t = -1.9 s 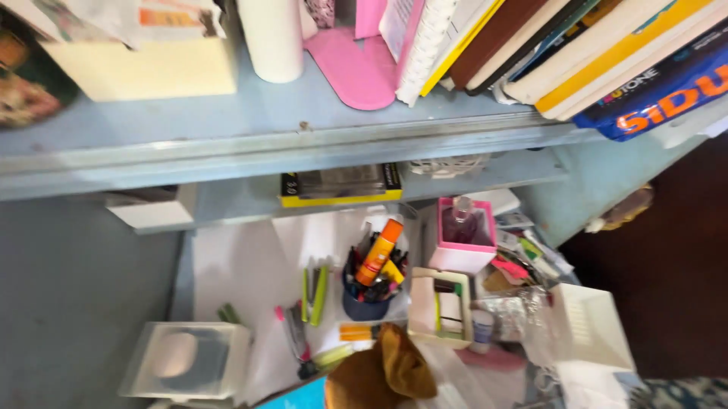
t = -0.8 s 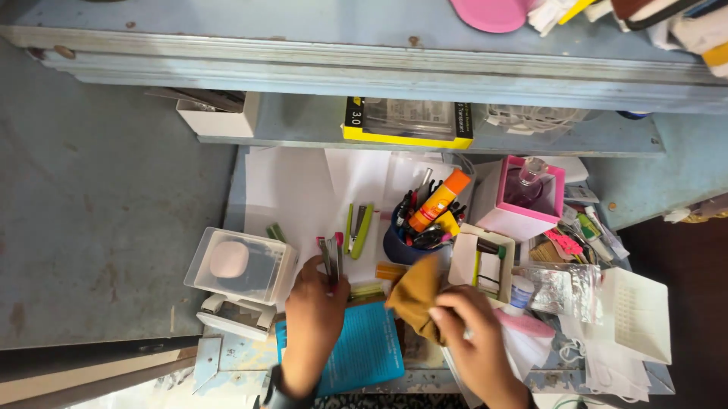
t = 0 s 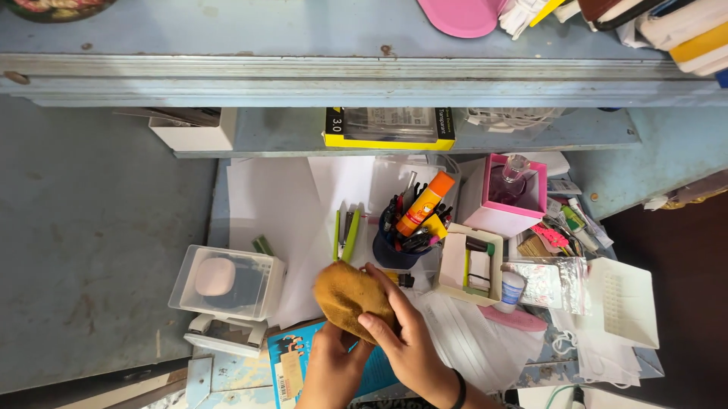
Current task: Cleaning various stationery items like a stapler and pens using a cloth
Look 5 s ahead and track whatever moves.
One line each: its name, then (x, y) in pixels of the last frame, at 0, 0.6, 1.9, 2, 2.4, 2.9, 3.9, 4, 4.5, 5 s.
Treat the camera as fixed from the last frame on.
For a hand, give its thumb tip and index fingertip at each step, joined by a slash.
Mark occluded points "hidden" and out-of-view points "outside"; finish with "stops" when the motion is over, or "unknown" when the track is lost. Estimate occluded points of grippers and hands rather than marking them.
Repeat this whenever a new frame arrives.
mustard brown cloth: (353, 298) (367, 281) (391, 288) (388, 288) (399, 285) (398, 291) (393, 293) (383, 318) (465, 256) (435, 257)
pink stapler: hidden hidden (369, 286) (363, 283) (366, 279) (347, 277) (378, 276) (355, 274) (377, 236) (374, 234)
left hand: (377, 331)/(371, 324) (382, 319)/(370, 292) (380, 298)/(369, 281) (374, 296)/(364, 280) (378, 291)/(366, 271) (346, 274)/(340, 258) (382, 293)/(380, 275) (381, 283)/(365, 261) (434, 258)/(378, 215) (426, 254)/(376, 216)
right hand: (368, 311)/(370, 268) (374, 307)/(366, 286) (401, 306)/(391, 294) (401, 308)/(391, 295) (411, 311)/(404, 285) (416, 310)/(407, 292) (407, 321)/(395, 309) (405, 328)/(389, 323) (449, 203)/(458, 167) (426, 220)/(417, 199)

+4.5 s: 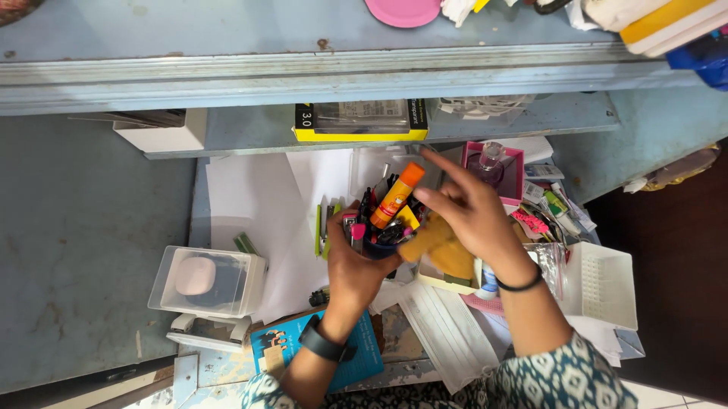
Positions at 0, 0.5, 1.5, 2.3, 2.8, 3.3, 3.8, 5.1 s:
mustard brown cloth: (441, 247) (409, 250) hidden (380, 265) (380, 315) (392, 279) (344, 242) (324, 170)
pink stapler: (354, 231) (352, 228) (263, 228) (242, 248) (212, 255) (185, 175) (209, 116) (279, 200)
dark blue pen holder with pens: (383, 227) (377, 226) (317, 211) (293, 228) (271, 229) (236, 150) (252, 123) (249, 119)
orange glue stick: (397, 195) (391, 210) (276, 219) (388, 188) (371, 263) (398, 197) (339, 159) (286, 118)
left hand: (410, 250)/(354, 209) (404, 247)/(353, 210) (320, 237)/(272, 212) (331, 253)/(261, 216) (305, 253)/(239, 215) (276, 170)/(192, 148) (280, 114)/(182, 91) (294, 195)/(264, 174)
right hand: (420, 195)/(430, 158) (395, 213)/(385, 193) (325, 273)/(289, 257) (399, 197)/(381, 181) (376, 276)/(372, 265) (400, 199)/(395, 177) (335, 166)/(339, 145) (287, 119)/(310, 113)

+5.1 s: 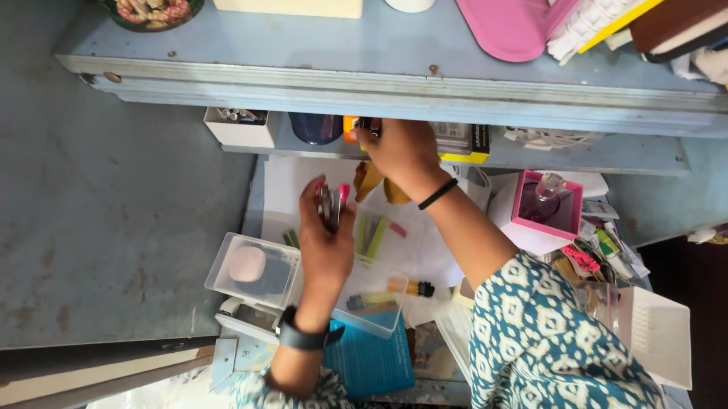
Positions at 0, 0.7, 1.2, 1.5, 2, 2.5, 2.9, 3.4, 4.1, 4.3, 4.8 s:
mustard brown cloth: (378, 182) (362, 253) (400, 199) (436, 190) (420, 203) (401, 222) (429, 214) (448, 209) (465, 202) (435, 213) (428, 231)
pink stapler: (333, 204) (369, 208) (393, 210) (407, 211) (420, 251) (384, 218) (403, 225) (433, 234) (431, 225) (426, 247) (404, 233)
left hand: (349, 202)/(322, 179) (384, 272)/(376, 246) (416, 217)/(421, 215) (400, 218)/(405, 203) (420, 232)/(425, 221) (399, 228)/(386, 221) (414, 231)/(392, 214) (429, 245)/(419, 218) (435, 246)/(419, 224) (440, 251)/(435, 232) (420, 243)/(405, 217)
right hand: (351, 130)/(372, 126) (374, 267)/(363, 243) (432, 221)/(426, 194) (441, 212)/(437, 193) (436, 228)/(440, 202) (418, 240)/(419, 218) (445, 226)/(446, 202) (472, 225)/(468, 213) (482, 236)/(474, 194) (451, 229)/(440, 215) (417, 249)/(415, 229)

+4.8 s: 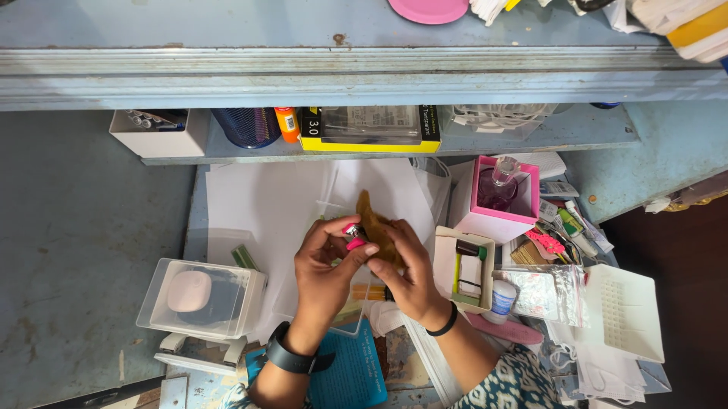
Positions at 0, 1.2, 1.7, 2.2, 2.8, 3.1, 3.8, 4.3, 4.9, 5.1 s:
mustard brown cloth: (379, 231) (381, 249) (375, 265) (390, 254) (387, 228) (378, 213) (387, 206) (399, 215) (426, 200) (430, 196)
pink stapler: (355, 236) (362, 239) (349, 237) (378, 243) (379, 255) (393, 242) (383, 250) (340, 249) (371, 278) (371, 278)
clear plastic tray: (323, 268) (323, 268) (323, 268) (323, 268) (323, 268) (323, 268) (323, 268) (323, 268) (367, 245) (374, 240)
left hand: (373, 245)/(354, 218) (373, 246)/(346, 222) (353, 235)/(321, 206) (391, 257)/(368, 230) (370, 248)/(345, 215) (387, 256)/(369, 226) (390, 259)/(367, 239) (332, 262)/(338, 239) (315, 243)/(315, 226) (327, 249)/(310, 224)
right hand: (367, 253)/(365, 231) (364, 255)/(365, 232) (349, 268)/(351, 246) (395, 222)/(375, 233) (406, 247)/(384, 205) (397, 235)/(390, 211) (399, 233)/(382, 219) (374, 250)/(392, 220) (410, 230)/(415, 201) (414, 217)/(424, 194)

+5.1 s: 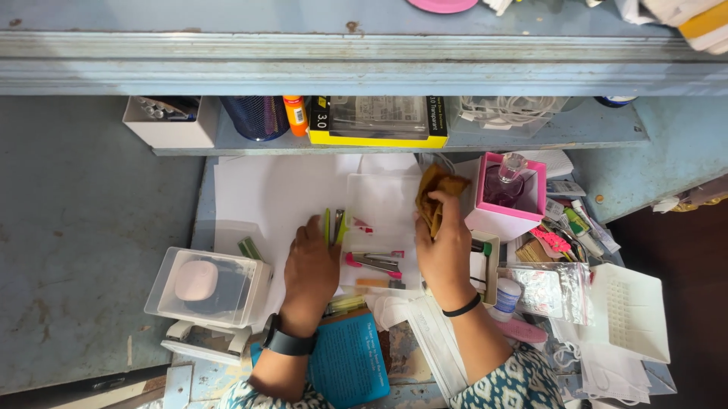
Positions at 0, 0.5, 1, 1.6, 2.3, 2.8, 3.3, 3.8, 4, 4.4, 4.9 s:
mustard brown cloth: (437, 193) (450, 193) (449, 192) (450, 194) (451, 196) (468, 206) (377, 209) (415, 166) (387, 177) (429, 171) (399, 184)
lime green stapler: (334, 228) (335, 237) (327, 246) (315, 259) (315, 259) (316, 245) (403, 200) (400, 223) (373, 208) (413, 231) (382, 220)
small red pen cap: (362, 225) (362, 225) (364, 229) (216, 115) hidden hidden hidden hidden hidden hidden hidden
left hand: (333, 245)/(316, 220) (343, 260)/(314, 233) (342, 236)/(352, 222) (200, 137)/(200, 123) (232, 183)/(236, 157) (331, 265)/(298, 241) (393, 231)/(388, 198) (397, 234)/(392, 200) (373, 221)/(362, 186) (414, 253)/(396, 204) (397, 240)/(361, 198)
right hand: (420, 214)/(430, 191) (429, 206)/(444, 188) (427, 208)/(443, 191) (433, 205)/(447, 189) (432, 208)/(444, 194) (453, 232)/(476, 219) (405, 258)/(402, 216) (417, 221)/(412, 185) (400, 230)/(389, 203) (429, 224)/(412, 192) (408, 235)/(393, 209)

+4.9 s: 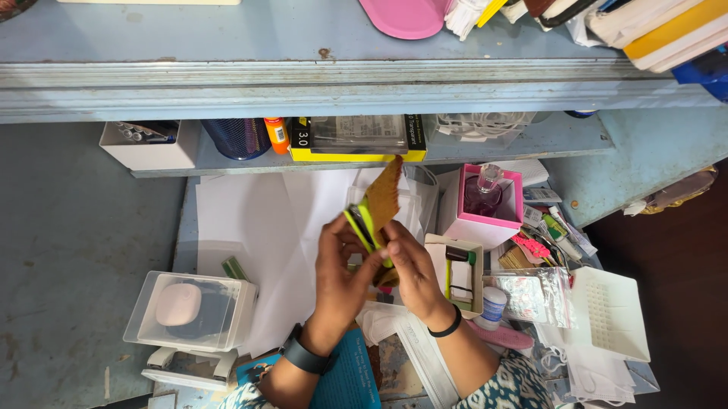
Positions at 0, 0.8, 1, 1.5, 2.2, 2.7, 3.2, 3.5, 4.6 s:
mustard brown cloth: (384, 198) (369, 199) (372, 209) (370, 203) (357, 232) (344, 242) (392, 216) (366, 242) (367, 225)
lime green stapler: (369, 234) (351, 229) (357, 229) (361, 231) (335, 215) (317, 223) (367, 225) (352, 206) (361, 238)
left hand: (384, 252)/(347, 213) (336, 229)/(302, 207) (339, 226)/(326, 202) (363, 239)/(337, 217) (337, 233)/(326, 212) (311, 225)/(307, 216) (378, 249)/(345, 200) (342, 236)/(346, 199) (365, 249)/(375, 234)
right hand: (395, 247)/(379, 222) (354, 269)/(366, 217) (370, 250)/(381, 220) (394, 235)/(382, 221) (377, 251)/(362, 235) (359, 264)/(341, 240) (406, 240)/(380, 214) (379, 254)/(362, 224) (373, 251)/(373, 214)

